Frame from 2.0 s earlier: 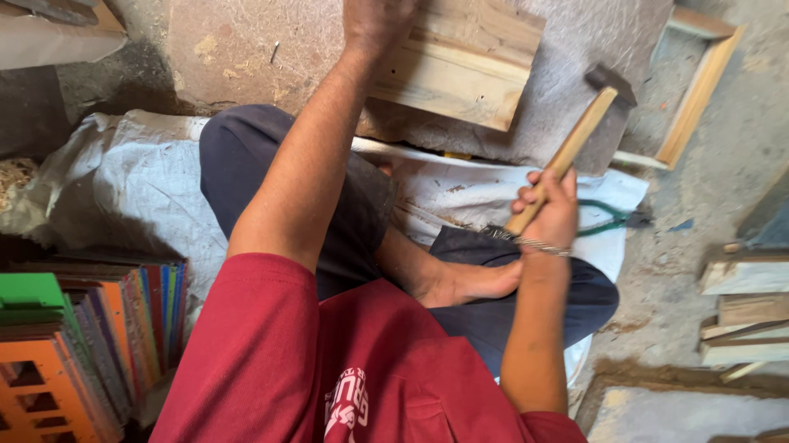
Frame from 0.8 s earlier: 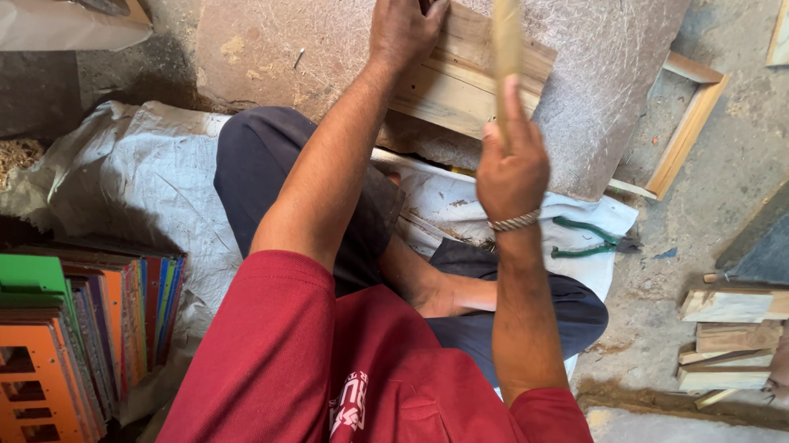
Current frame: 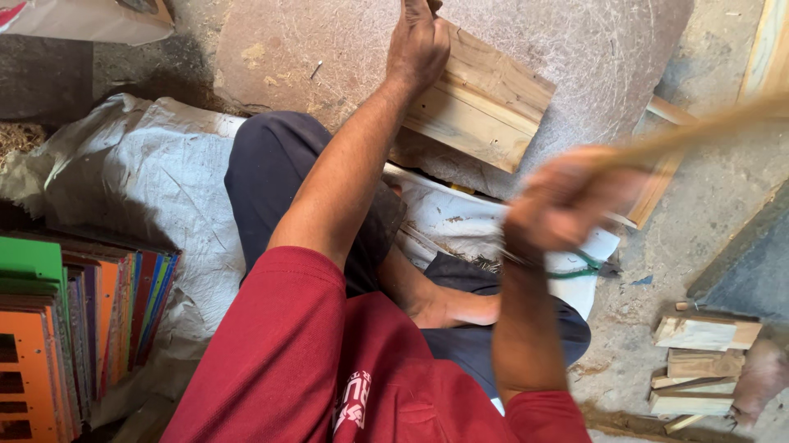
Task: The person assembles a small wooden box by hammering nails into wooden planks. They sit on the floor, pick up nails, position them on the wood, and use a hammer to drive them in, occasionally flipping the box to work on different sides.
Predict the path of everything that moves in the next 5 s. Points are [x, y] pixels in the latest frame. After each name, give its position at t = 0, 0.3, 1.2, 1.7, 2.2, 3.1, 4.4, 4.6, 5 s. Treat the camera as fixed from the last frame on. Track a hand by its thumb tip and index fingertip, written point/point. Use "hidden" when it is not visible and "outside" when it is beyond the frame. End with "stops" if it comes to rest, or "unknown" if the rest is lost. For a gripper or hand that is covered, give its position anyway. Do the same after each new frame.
wooden-handled hammer: [697, 133] [501, 109] [578, 206] [573, 200] stops
wooden plank box: [472, 98] [468, 91] [479, 76] stops
small metal nail: hidden hidden hidden hidden hidden hidden [490, 235] [495, 207] [489, 226]
left hand: [435, 19]/outside [432, 24]/[424, 1] [481, 270]/[484, 265] [489, 254]/[490, 252] [520, 187]/[520, 186] [491, 264]/[485, 256] [495, 225]/[494, 221] [496, 208]/[495, 203] [493, 226]/[489, 214]
right hand: [549, 161]/[597, 147] [478, 181]/[507, 147] [551, 235]/[570, 214] [547, 225]/[567, 206] stops

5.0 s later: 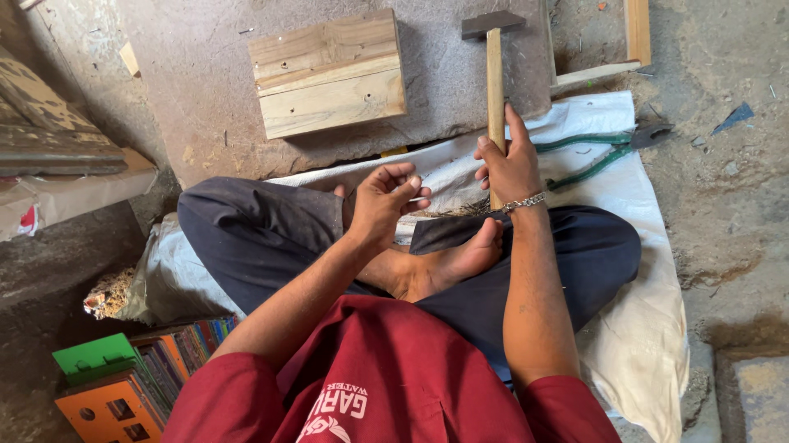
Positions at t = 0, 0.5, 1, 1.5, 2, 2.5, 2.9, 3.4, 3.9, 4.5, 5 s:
wooden-handled hammer: [494, 98] [497, 100] [497, 83] [486, 82] [434, 63] [368, 15] [362, 25] [397, 64] [427, 36] [386, 69] [491, 101]
small metal nail: [415, 180] [387, 61] [391, 21] [395, 23] [399, 29] hidden hidden hidden hidden hidden hidden
left hand: [414, 178]/[413, 170] [387, 61]/[384, 64] [388, 23]/[388, 18] [392, 23]/[392, 20] [399, 32]/[390, 18] [399, 34]/outside [393, 36]/outside [380, 36]/outside [372, 38]/[343, 4] [373, 37]/[346, 7] [401, 78]/[389, 63]
right hand: [482, 141]/[507, 106] [484, 142]/[510, 107] [485, 137]/[510, 102] [491, 124]/[508, 91] [457, 136]/[471, 87] [417, 116]/[419, 68] [419, 107]/[421, 60] [427, 130]/[437, 91] [431, 138]/[430, 103] [439, 132]/[435, 93] [491, 135]/[519, 96]

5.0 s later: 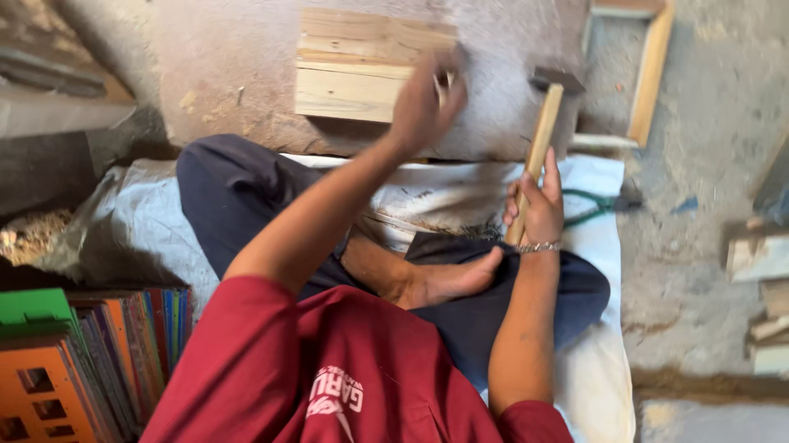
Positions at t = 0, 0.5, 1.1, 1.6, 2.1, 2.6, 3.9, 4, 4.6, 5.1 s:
wooden-handled hammer: [540, 145] [543, 148] [540, 143] [544, 138] [559, 142] [559, 142] [516, 138] [495, 140] [477, 139] [506, 135]
small metal nail: hidden hidden hidden [422, 189] [436, 85] [454, 81] [456, 82] [450, 85] [448, 89] hidden
left hand: [456, 94]/[451, 75] [460, 242]/[452, 239] [445, 223]/[447, 216] [424, 187]/[427, 183] [436, 83]/[441, 78] [447, 82]/[456, 75] [453, 89]/[461, 73] [449, 94]/[455, 45] [449, 92]/[443, 25] [436, 88]/[435, 24]
right hand: [521, 173]/[548, 144] [508, 175]/[525, 159] [501, 163]/[528, 134] [503, 165]/[534, 138] [473, 160]/[497, 135] [423, 143]/[460, 87] [490, 202]/[526, 167] [473, 204]/[502, 168] [469, 200]/[488, 163] [486, 199]/[506, 175]

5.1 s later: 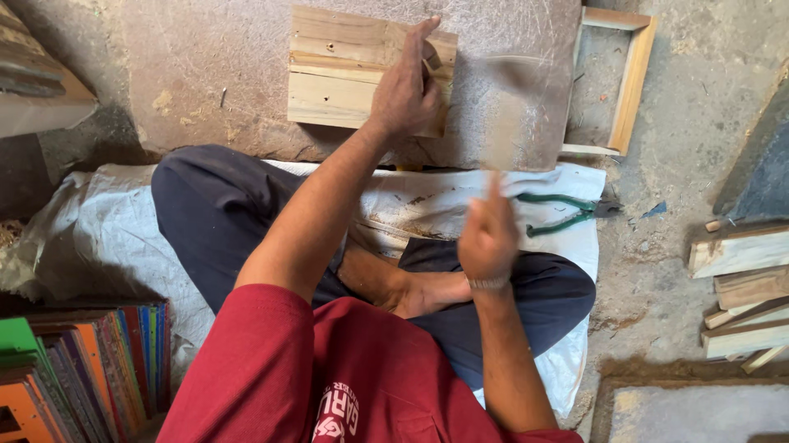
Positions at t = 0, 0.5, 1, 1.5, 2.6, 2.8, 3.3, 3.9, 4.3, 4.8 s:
wooden-handled hammer: [502, 133] [506, 146] [509, 156] [511, 143] [518, 136] [518, 136] [518, 136] [518, 136] [514, 142] [498, 126]
small metal nail: hidden hidden hidden hidden hidden [410, 192] [459, 74] [457, 65] [458, 82] [456, 83]
left hand: [427, 82]/[429, 16] [424, 70]/[423, 22] [440, 92]/[433, 64] [450, 244]/[453, 239] [420, 216]/[424, 204] [411, 195]/[415, 189] [453, 75]/[459, 68] [453, 66]/[457, 62] [454, 86]/[462, 78] [452, 87]/[456, 29]
right hand: [486, 198]/[506, 174] [494, 204]/[524, 182] [497, 192]/[521, 158] [504, 183]/[529, 151] [425, 162]/[463, 125] [424, 137]/[451, 110] [437, 118]/[454, 88] [507, 148]/[535, 128] [526, 165]/[519, 156] [490, 181]/[518, 144]

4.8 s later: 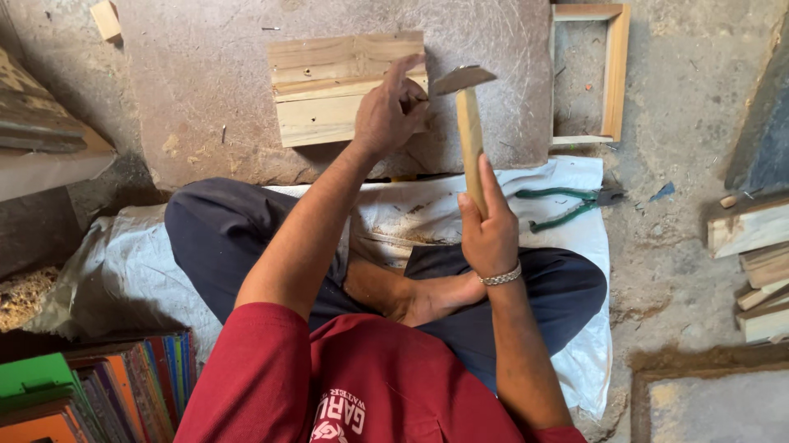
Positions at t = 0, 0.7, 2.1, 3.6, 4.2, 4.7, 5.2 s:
wooden-handled hammer: [471, 138] [470, 132] [456, 144] [442, 155] [409, 204] [504, 183] [476, 185]
wooden plank box: [349, 89] [349, 89] [349, 89] [338, 79] [347, 94] [374, 108] [361, 124]
left hand: [422, 106]/[418, 54] [421, 105]/[409, 41] [395, 84]/[362, 49] [366, 56]/[334, 18] [345, 69]/[313, 47] [297, 127]/[283, 121] [305, 150]/[288, 143]
right hand: [464, 191]/[486, 153] [461, 191]/[478, 153] [462, 199]/[470, 165] [421, 208]/[430, 168] [388, 245]/[406, 199] [458, 229]/[498, 192] [448, 228]/[474, 189]

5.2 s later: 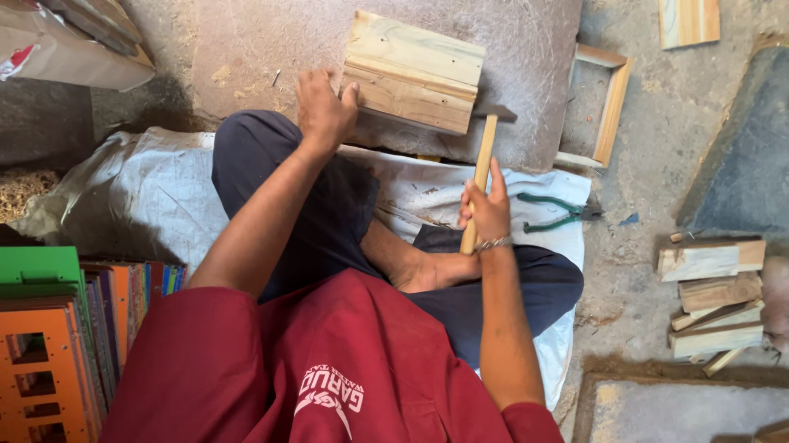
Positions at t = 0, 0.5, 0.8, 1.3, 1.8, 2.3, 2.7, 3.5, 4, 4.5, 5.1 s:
wooden-handled hammer: [482, 169] [498, 147] [496, 147] [498, 148] [506, 162] [506, 162] [506, 162] [506, 162] [505, 152] [476, 87] [539, 39]
small metal nail: hidden hidden hidden hidden [452, 211] [459, 199] [444, 44] [444, 32] [443, 43] [436, 45] [436, 45]
left hand: [354, 91]/[339, 82] [451, 234]/[452, 228] [451, 240]/[450, 237] [456, 241]/[454, 237] [447, 208]/[444, 205] [457, 195]/[456, 196] [441, 50]/[439, 43] [441, 34]/[443, 28] [440, 42]/[443, 37] [438, 53]/[430, 2] [432, 50]/outside
right hand: [467, 183]/[491, 158] [471, 192]/[506, 175] [469, 186]/[503, 168] [478, 191]/[512, 169] [458, 214]/[456, 207] [461, 199]/[457, 203] [477, 82]/[479, 74] [492, 152]/[519, 138] [485, 159]/[498, 144] [465, 123]/[485, 91] [505, 110]/[539, 74]

